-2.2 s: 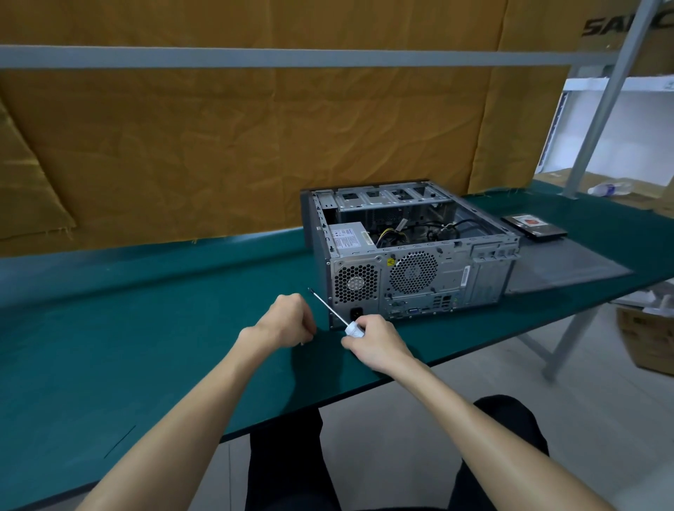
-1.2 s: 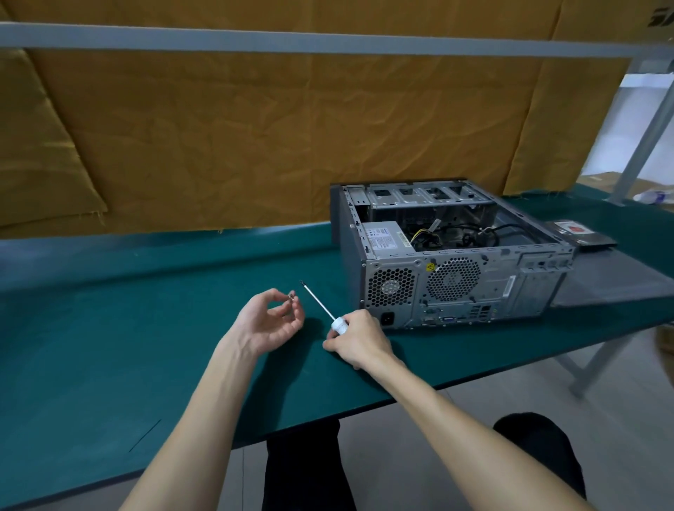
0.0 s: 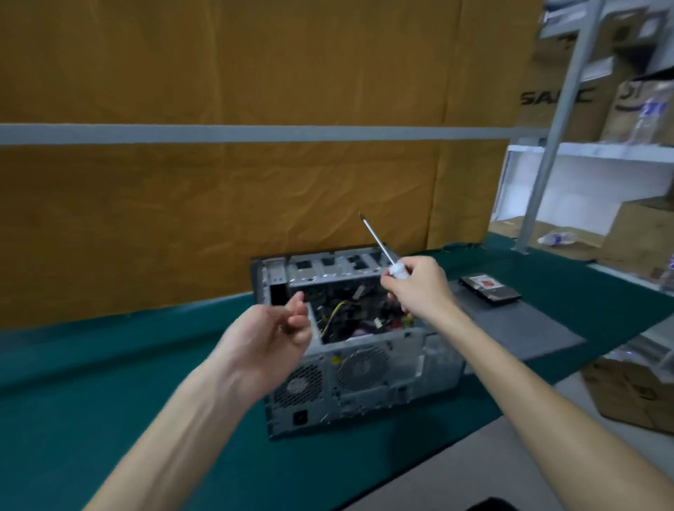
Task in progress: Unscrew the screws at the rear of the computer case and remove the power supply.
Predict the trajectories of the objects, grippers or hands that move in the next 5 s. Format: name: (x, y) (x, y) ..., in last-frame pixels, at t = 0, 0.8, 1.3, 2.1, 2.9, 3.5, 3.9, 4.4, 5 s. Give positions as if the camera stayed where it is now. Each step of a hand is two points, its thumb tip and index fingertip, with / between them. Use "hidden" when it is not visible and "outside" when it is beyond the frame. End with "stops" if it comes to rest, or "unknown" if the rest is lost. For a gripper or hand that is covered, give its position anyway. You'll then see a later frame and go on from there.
white-handled screwdriver: (395, 267) (464, 282) (464, 290) (463, 289) (462, 291) (463, 291) (463, 291) (464, 287) (418, 265)
left hand: (299, 328)/(309, 306) (433, 269)/(441, 260) (444, 274)/(442, 275) (433, 278)/(438, 280) (431, 299)/(437, 297) (439, 283)/(442, 283) (437, 274)/(439, 273) (421, 247)/(425, 251) (331, 283)/(363, 263)
right hand: (383, 276)/(385, 283) (459, 291)/(459, 292) (460, 297)/(464, 299) (465, 296)/(465, 298) (458, 297)/(462, 296) (461, 298)/(463, 297) (462, 299)/(464, 298) (464, 294)/(462, 294) (413, 285)/(422, 269)

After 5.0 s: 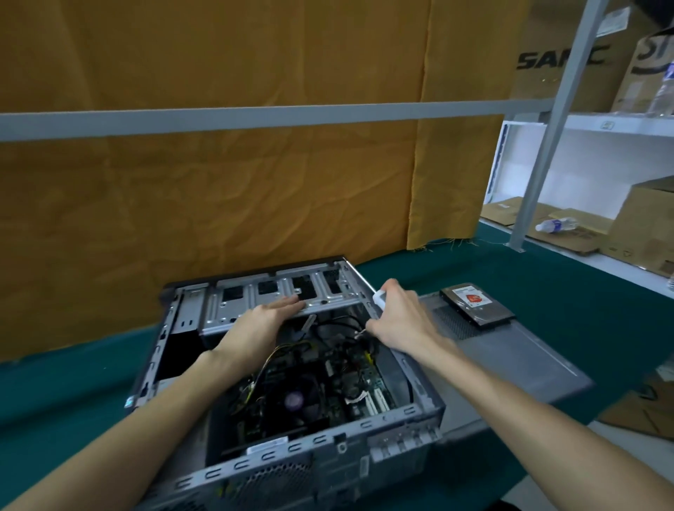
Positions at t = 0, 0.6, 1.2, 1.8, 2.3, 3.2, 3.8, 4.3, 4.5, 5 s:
white-handled screwdriver: (378, 296) (439, 328) (426, 332) stops
black SATA power cable: hidden hidden hidden (307, 326) (311, 294) (265, 271) (266, 278) stops
left hand: (261, 324)/(306, 294) (311, 316)/(325, 287) (287, 324)/(307, 308) (289, 329)/(300, 330) (321, 310)/(317, 306) (267, 267)/(260, 289) (262, 279)/(254, 299) stops
right hand: (372, 322)/(384, 300) (439, 328)/(446, 334) (319, 334)/(327, 342) (342, 352)/(334, 346) (310, 297)/(306, 288) (300, 332)/(295, 333) (308, 356)/(319, 356) (315, 357)/(324, 360) (312, 357)/(319, 355) (316, 356)/(317, 357)

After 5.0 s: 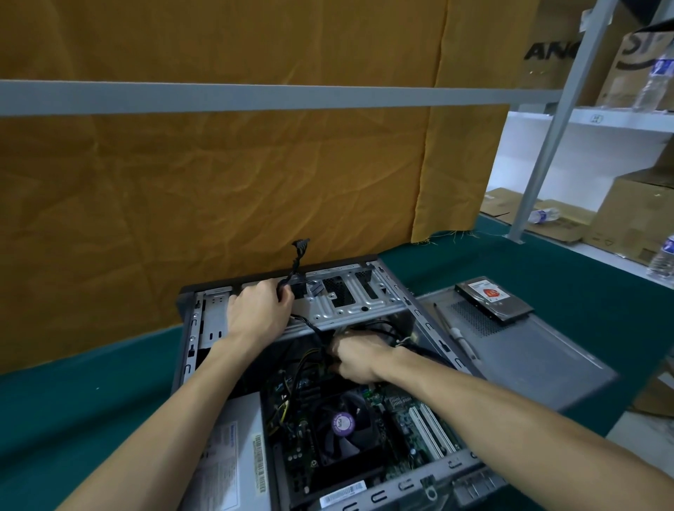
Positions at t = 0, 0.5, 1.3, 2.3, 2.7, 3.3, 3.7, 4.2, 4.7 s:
black SATA power cable: (289, 281) (287, 282) (288, 283) (286, 283) (286, 283) (285, 284) (295, 269) (299, 248) (351, 271)
left hand: (285, 284)/(280, 304) (284, 283)/(278, 303) (285, 283)/(278, 306) (286, 282)/(279, 304) (284, 281)/(278, 304) (284, 282)/(277, 304) (278, 249)/(291, 267) (289, 249)/(308, 264) (340, 255)/(347, 263)
right hand: (344, 363)/(345, 364) (342, 362)/(342, 359) (347, 361)/(344, 362) (349, 361)/(345, 365) (350, 358)/(344, 364) (352, 360)/(342, 366) (336, 365)/(351, 364) (366, 271)/(361, 275) (348, 334)/(338, 324)

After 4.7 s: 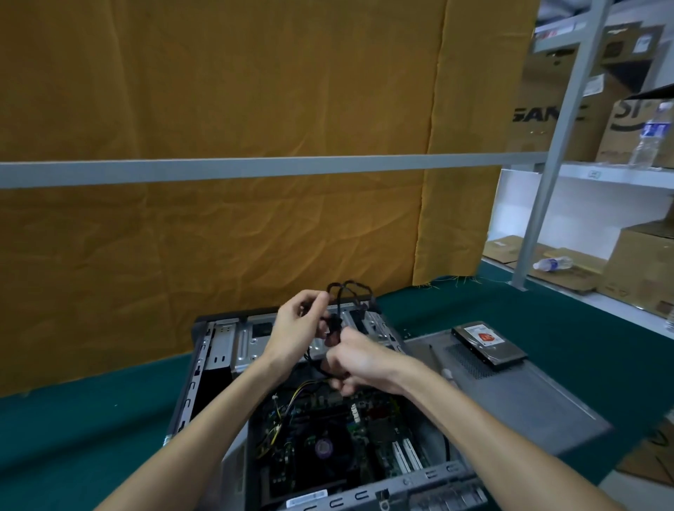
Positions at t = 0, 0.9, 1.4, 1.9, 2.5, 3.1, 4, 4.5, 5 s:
black SATA power cable: (336, 307) (320, 310) (309, 316) (303, 327) (341, 304) (299, 319) (306, 320) (318, 325) (325, 338)
left hand: (327, 292)/(334, 300) (323, 300)/(313, 286) (295, 274)/(304, 274) (276, 274)/(290, 291) (347, 314)/(328, 341) (286, 267)/(294, 295) (291, 276)/(297, 313) (303, 289)/(340, 308) (320, 291)/(343, 322)
right hand: (330, 362)/(323, 353) (348, 327)/(340, 326) (307, 330)/(308, 355) (300, 345)/(306, 378) (360, 286)/(358, 301) (304, 357)/(300, 353) (333, 316)/(328, 313) (322, 310)/(311, 299) (314, 356)/(315, 290)

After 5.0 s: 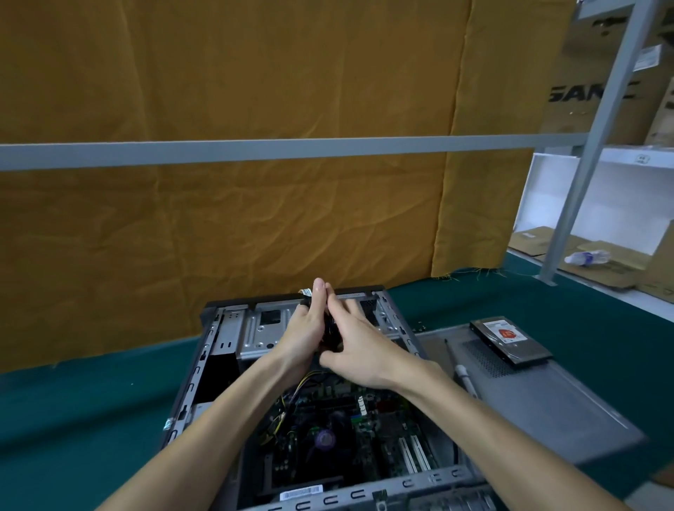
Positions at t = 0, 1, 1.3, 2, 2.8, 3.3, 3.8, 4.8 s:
black SATA power cable: (330, 329) (340, 327) (361, 333) (498, 326) (504, 335) stops
left hand: (325, 279)/(350, 313) (338, 304)/(320, 334) (356, 294)/(345, 334) (374, 324)/(369, 320) (365, 340)/(366, 325) (297, 357)/(314, 336) (300, 356)/(314, 337) (293, 354)/(311, 334)
right hand: (318, 346)/(321, 278) (352, 346)/(351, 333) (373, 333)/(382, 341) (501, 332)/(511, 340) (433, 310)/(431, 307) (345, 382)/(354, 388) (337, 381)/(341, 376) (339, 380)/(343, 374)

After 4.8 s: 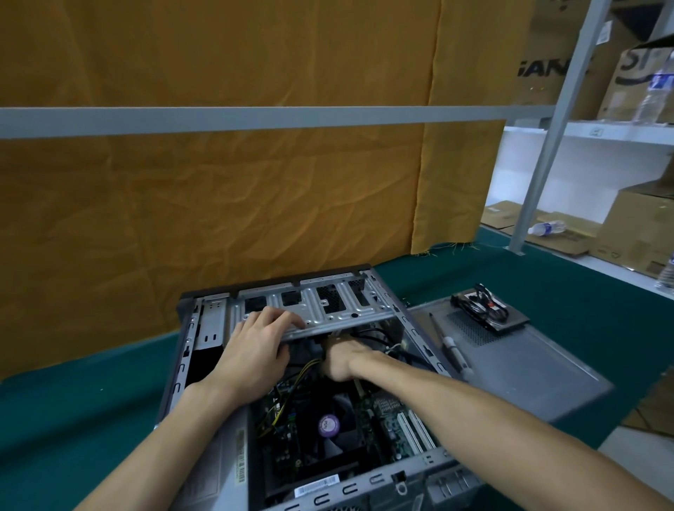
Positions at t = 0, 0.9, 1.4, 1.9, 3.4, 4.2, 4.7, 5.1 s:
left hand: (286, 342)/(303, 320) (287, 339)/(303, 318) (291, 338)/(303, 325) (341, 362)/(334, 359) (333, 359)/(337, 350) stops
right hand: (332, 363)/(335, 357) (330, 367)/(332, 365) (338, 364)/(337, 365) (365, 291)/(365, 303) (371, 295)/(376, 293) stops

